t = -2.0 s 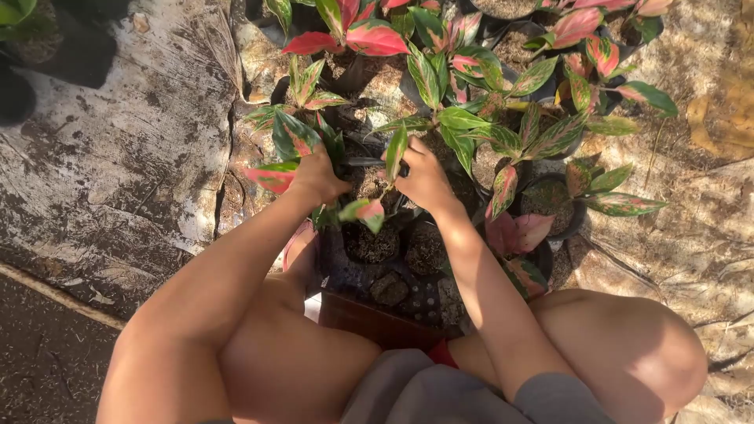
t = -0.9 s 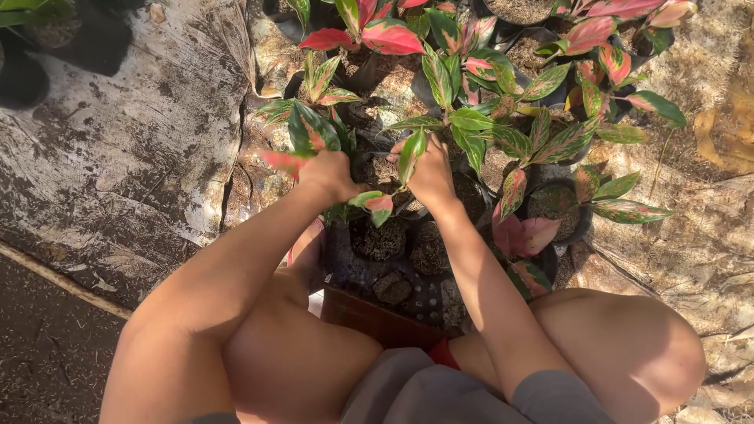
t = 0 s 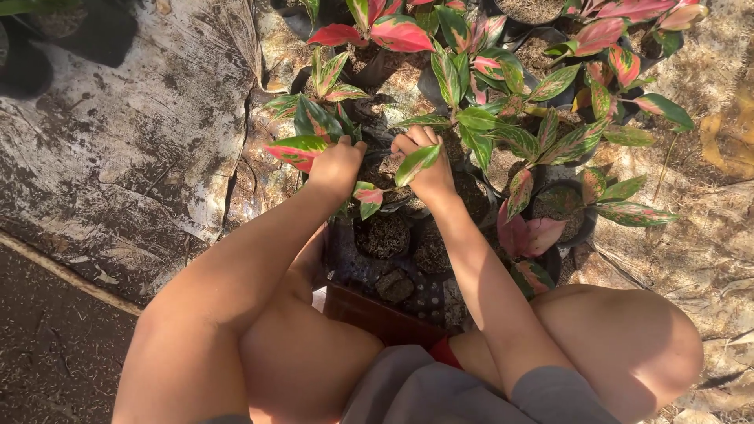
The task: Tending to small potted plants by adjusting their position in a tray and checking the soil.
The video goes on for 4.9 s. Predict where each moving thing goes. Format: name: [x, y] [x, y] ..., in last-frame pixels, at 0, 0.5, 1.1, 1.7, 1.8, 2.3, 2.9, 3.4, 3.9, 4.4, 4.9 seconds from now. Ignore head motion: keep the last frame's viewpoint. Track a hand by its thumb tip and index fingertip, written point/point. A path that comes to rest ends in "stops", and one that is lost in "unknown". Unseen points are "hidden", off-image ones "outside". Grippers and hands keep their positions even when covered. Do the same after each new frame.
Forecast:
small seedling in black polybag: [382, 179] [385, 174] [397, 178] stops
left hand: [346, 163]/[356, 150] [356, 163]/[360, 147] [381, 164]/[375, 156] [372, 155]/[373, 156] [372, 158]/[370, 154] [372, 162]/[370, 153] [374, 168]/[371, 156] [377, 176]/[375, 157] [379, 176]/[373, 159] [370, 169]/[366, 160] [377, 166]/[368, 155]
right hand: [398, 151]/[392, 153] [409, 153]/[390, 147] [411, 147]/[396, 151] [397, 159]/[391, 157] [400, 156]/[392, 157] [391, 166]/[388, 153] [393, 162]/[387, 166] [393, 164]/[386, 166] [392, 164]/[386, 165] [400, 154]/[388, 146] [405, 148]/[400, 141]

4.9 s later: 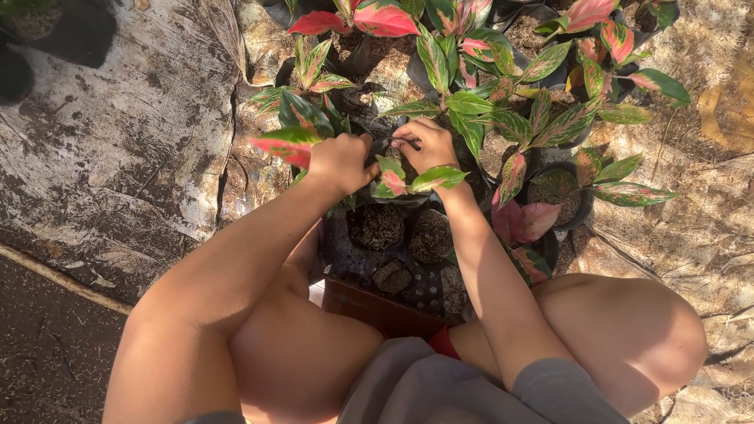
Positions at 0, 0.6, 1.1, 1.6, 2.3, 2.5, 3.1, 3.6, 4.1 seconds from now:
small seedling in black polybag: [395, 172] [386, 171] [387, 170] [390, 167] [383, 169] [379, 169] [388, 171] [387, 176] [387, 168]
left hand: [370, 162]/[361, 150] [346, 156]/[343, 139] [346, 150]/[341, 126] [349, 154]/[338, 144] [350, 147]/[345, 147] [344, 148]/[347, 142] [350, 160]/[344, 154] [354, 170]/[341, 172] [349, 182]/[342, 185]
right hand: [399, 143]/[394, 136] [409, 146]/[400, 142] [410, 144]/[403, 139] [402, 152]/[397, 134] [392, 175]/[377, 171] [385, 161]/[377, 157] [407, 181]/[392, 178] [412, 183]/[402, 166] [384, 181]/[362, 165]

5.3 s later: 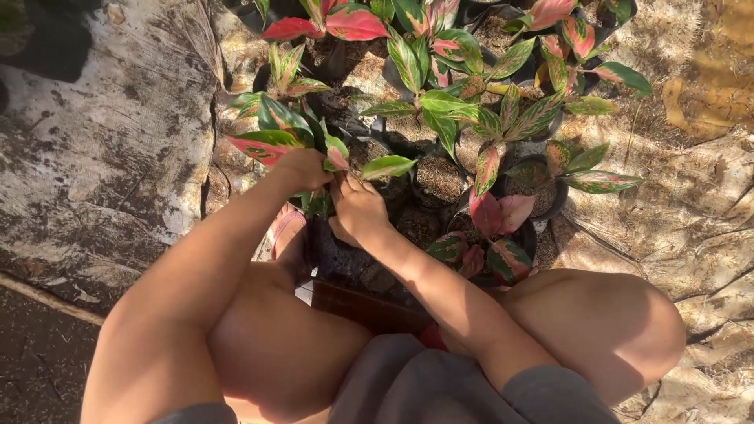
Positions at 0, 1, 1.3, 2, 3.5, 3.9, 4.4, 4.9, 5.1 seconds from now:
small seedling in black polybag: [363, 166] [363, 173] [362, 169] [361, 162] [357, 165] [359, 160] [365, 161] [355, 100] [352, 92]
left hand: [333, 174]/[317, 175] [378, 265]/[360, 235] [378, 225]/[377, 186] [366, 205]/[374, 191] [370, 204]/[372, 202] [365, 210]/[366, 202] [337, 200]/[340, 171] [302, 174]/[298, 163] [296, 169]/[294, 163]
right hand: [328, 216]/[340, 201] [428, 216]/[394, 192] [417, 205]/[397, 185] [400, 193]/[395, 184] [400, 187]/[396, 185] [398, 183]/[403, 175] [388, 160]/[392, 153] [390, 109]/[386, 113] [381, 100]/[377, 105]

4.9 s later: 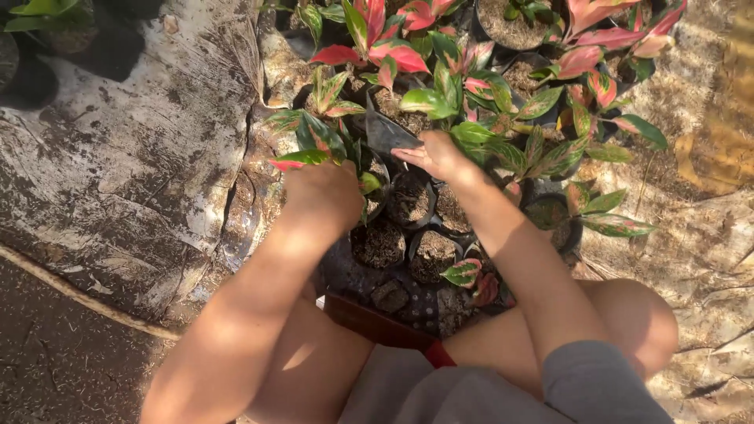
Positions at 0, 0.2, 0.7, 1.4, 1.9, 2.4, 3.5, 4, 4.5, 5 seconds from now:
left hand: [344, 189]/[339, 178] [340, 183]/[336, 177] [333, 187]/[331, 187] [361, 181]/[368, 184] [357, 181]/[372, 171] [352, 191]/[365, 170] [347, 173]/[349, 155] [334, 177]/[332, 136] [306, 185]/[310, 182] [282, 163]/[280, 165]
right hand: [424, 135]/[418, 138] [413, 125]/[407, 128] [395, 128]/[397, 134] [405, 190]/[404, 189] [387, 199]/[380, 198] [372, 239]/[382, 226] [373, 203]/[373, 196] [339, 190]/[357, 153] [364, 197]/[340, 172] [385, 182]/[391, 172]

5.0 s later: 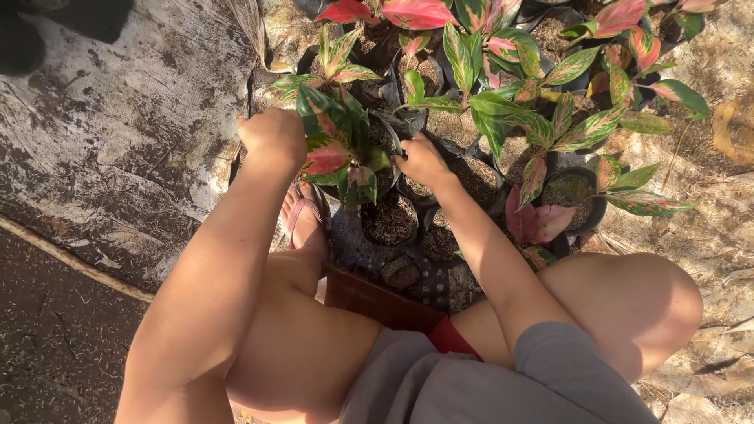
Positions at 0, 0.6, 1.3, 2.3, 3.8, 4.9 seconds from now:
left hand: [287, 135]/[284, 137] [321, 178]/[317, 177] [315, 125]/[299, 121] [309, 129]/[293, 121] [264, 206]/[277, 187] [352, 174]/[349, 171]
right hand: [397, 158]/[404, 146] [391, 169]/[402, 147] [386, 165]/[413, 150] [360, 155]/[349, 157] [396, 117]/[375, 119] [372, 169]/[373, 158]

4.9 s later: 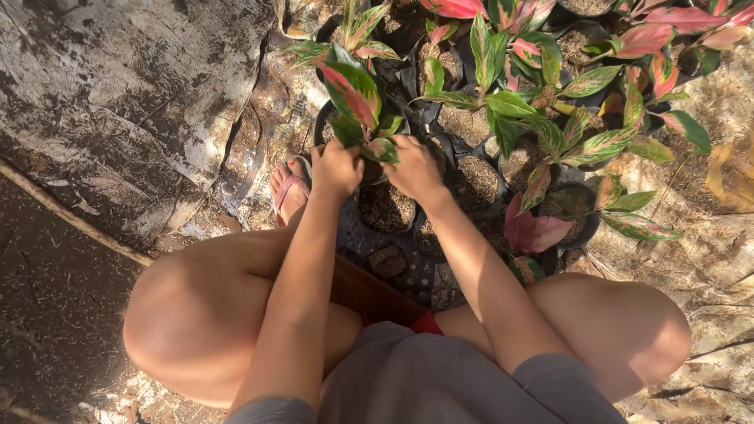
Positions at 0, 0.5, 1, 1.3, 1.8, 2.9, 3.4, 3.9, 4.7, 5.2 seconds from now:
left hand: [362, 161]/[359, 158] [370, 178]/[352, 142] [353, 156]/[356, 140] [355, 156]/[352, 148] [345, 160]/[345, 157] [378, 170]/[362, 157] [381, 172]/[358, 138] [365, 154]/[354, 124] [368, 140]/[354, 123] [366, 148]/[355, 135]
right hand: [383, 160]/[385, 149] [376, 149]/[382, 133] [385, 161]/[389, 149] [381, 160]/[394, 138] [395, 160]/[396, 134] [394, 151]/[391, 145] [375, 147]/[380, 119] [384, 149]/[379, 124] [391, 165]/[389, 151] [376, 162]/[378, 151]

